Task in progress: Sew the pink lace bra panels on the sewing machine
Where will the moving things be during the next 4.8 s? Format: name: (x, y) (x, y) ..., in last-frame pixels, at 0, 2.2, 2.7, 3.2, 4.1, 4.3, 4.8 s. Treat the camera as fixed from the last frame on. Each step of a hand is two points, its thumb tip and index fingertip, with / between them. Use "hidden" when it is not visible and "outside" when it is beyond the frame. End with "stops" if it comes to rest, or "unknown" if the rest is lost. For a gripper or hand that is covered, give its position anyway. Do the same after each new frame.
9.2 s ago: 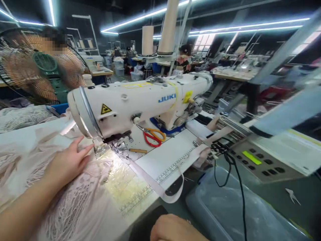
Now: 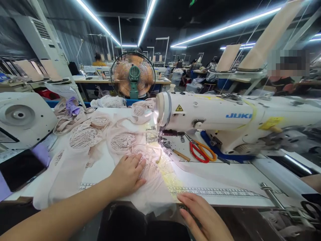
pink lace bra panel: (138, 161) (147, 163) (146, 158) (146, 153) (148, 148) (148, 144) (149, 140)
left hand: (144, 179)/(145, 162) (164, 158)/(160, 150) (163, 155)/(159, 147) (157, 151)/(157, 145) (136, 158)/(143, 144) (136, 151)/(144, 139) (140, 143)/(148, 140)

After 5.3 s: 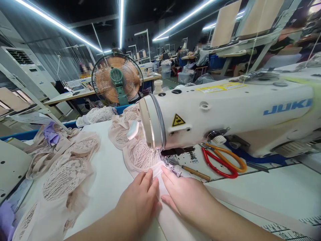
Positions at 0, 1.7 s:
pink lace bra panel: (143, 161) (141, 151)
left hand: (160, 199)/(157, 180) (180, 232)/(180, 202)
right hand: (167, 194)/(161, 174) (202, 223)/(186, 208)

